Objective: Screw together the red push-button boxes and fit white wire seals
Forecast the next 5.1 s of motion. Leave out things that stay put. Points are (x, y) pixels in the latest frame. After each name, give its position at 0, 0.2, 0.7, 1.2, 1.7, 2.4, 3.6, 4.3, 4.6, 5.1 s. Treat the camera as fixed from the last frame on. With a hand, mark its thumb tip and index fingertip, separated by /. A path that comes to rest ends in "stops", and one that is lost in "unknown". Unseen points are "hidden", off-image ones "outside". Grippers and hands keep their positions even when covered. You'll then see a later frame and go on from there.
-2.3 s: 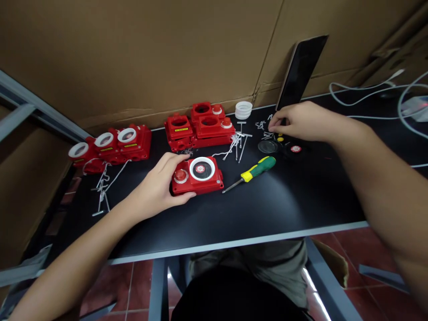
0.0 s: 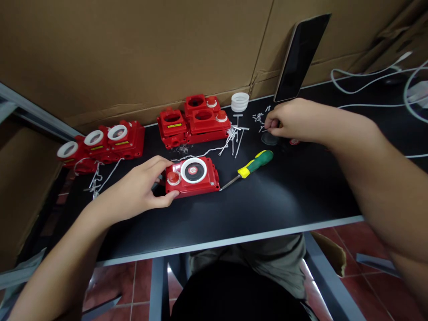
red push-button box with white ring and black dial: (192, 177) (192, 177) (193, 177) (194, 178) (191, 179) (192, 180) (195, 181) (194, 183) (194, 185) (191, 186)
green and yellow screwdriver: (248, 169) (248, 169) (248, 169) (248, 169) (248, 169) (248, 169) (248, 169) (259, 160) (260, 95) (229, 96)
small silver screw: hidden hidden hidden hidden (269, 128) (217, 162) (205, 168) stops
left hand: (179, 191)/(174, 176) (181, 192)/(179, 172) (180, 194)/(183, 164) (181, 194)/(179, 169) (184, 198)/(176, 171) (183, 197)/(177, 176) (195, 199)/(192, 161) (195, 196)/(196, 170) (196, 199)/(196, 174) (196, 202)/(190, 177)
right hand: (270, 133)/(269, 135) (270, 134)/(271, 134) (272, 133)/(266, 135) (269, 135)/(267, 136) (273, 134)/(266, 133) (226, 157)/(220, 163) (242, 158)/(254, 160) (264, 167)/(255, 159) (244, 102)/(248, 91) unknown

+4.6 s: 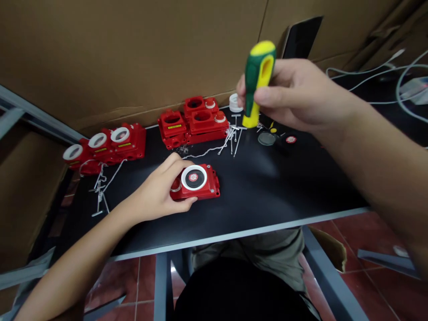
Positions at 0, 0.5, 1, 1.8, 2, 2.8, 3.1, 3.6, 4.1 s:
green and yellow screwdriver: (255, 96) (222, 100) (218, 115) (217, 117) (219, 112) (213, 124) (206, 132) (195, 136) hidden
left hand: (197, 196)/(196, 173) (197, 199)/(191, 176) (197, 198)/(192, 175) (197, 198)/(192, 175) (197, 198)/(192, 174) (196, 198)/(191, 175) (196, 200)/(191, 175) (194, 199)/(189, 178) (193, 200)/(187, 177)

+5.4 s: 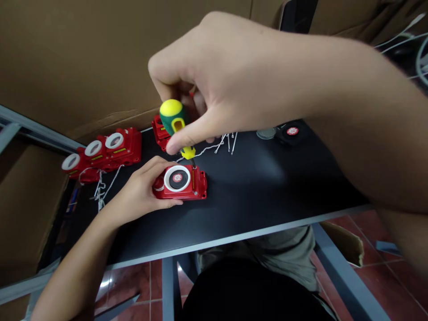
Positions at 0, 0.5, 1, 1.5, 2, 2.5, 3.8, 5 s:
right hand: (168, 145)/(186, 114) (172, 142)/(154, 139) (150, 144)/(186, 119) (189, 140)/(159, 142) (168, 157)/(176, 130) (189, 161)/(170, 140) (177, 165)/(166, 144) (186, 167)/(176, 136)

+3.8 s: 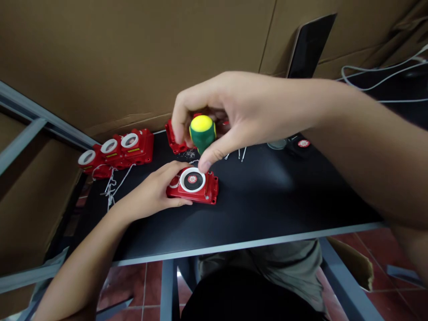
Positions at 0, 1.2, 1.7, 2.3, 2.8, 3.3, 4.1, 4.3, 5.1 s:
red push-button box with white ring and black dial: (193, 185) (193, 185) (193, 185) (193, 185) (193, 185) (189, 192) (193, 184) (187, 189) (169, 172)
green and yellow screwdriver: (204, 140) (210, 140) (208, 142) (207, 137) (208, 137) (221, 106) (210, 177) (206, 190) (209, 192)
left hand: (196, 202)/(193, 169) (196, 203)/(193, 169) (197, 204)/(194, 169) (197, 203)/(193, 170) (196, 201)/(193, 170) (187, 208)/(191, 167) (181, 175)/(179, 170) (177, 174)/(176, 165) (163, 178)/(171, 163)
right hand: (198, 167)/(189, 147) (206, 170)/(200, 140) (210, 164)/(182, 148) (196, 163)/(201, 130) (191, 155)/(200, 125) (209, 123)/(224, 89) (225, 184)/(231, 178) (220, 199)/(226, 197) (227, 194)/(229, 197)

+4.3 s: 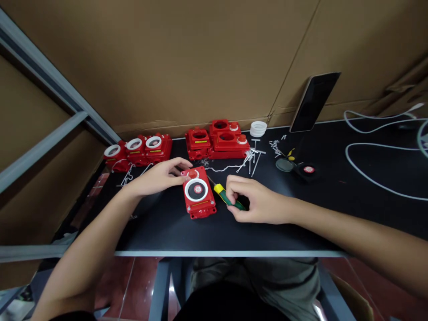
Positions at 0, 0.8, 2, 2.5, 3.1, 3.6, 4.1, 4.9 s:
red push-button box with white ring and black dial: (199, 193) (186, 174) (193, 178) (194, 178) (202, 191) (205, 192) stops
green and yellow screwdriver: (223, 193) (224, 197) (231, 208) stops
small silver screw: hidden hidden hidden hidden hidden hidden (284, 145) (278, 157)
left hand: (195, 176)/(191, 169) (180, 179)/(188, 167) (199, 187)/(193, 175) (201, 187)/(192, 176) (206, 199)/(202, 187) (207, 202)/(206, 189) (204, 199)/(207, 185) (209, 198)/(209, 184)
right hand: (229, 206)/(235, 205) (236, 203)/(238, 206) (246, 165)/(255, 172) (296, 133)/(282, 137) (287, 143)/(280, 149) (286, 154)/(288, 156) (293, 150)/(290, 151) (282, 155)/(281, 156)

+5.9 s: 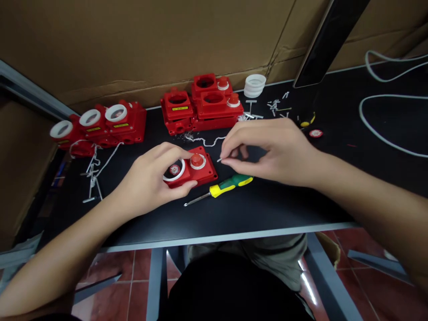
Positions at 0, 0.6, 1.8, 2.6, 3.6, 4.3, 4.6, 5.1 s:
green and yellow screwdriver: (220, 188) (220, 188) (220, 188) (221, 188) (254, 31) (217, 109) (215, 112) (214, 118)
small silver screw: (219, 160) (211, 176) stops
right hand: (224, 159)/(224, 165) (213, 173)/(210, 179) (217, 176)/(218, 180) (235, 188)/(236, 176) unknown

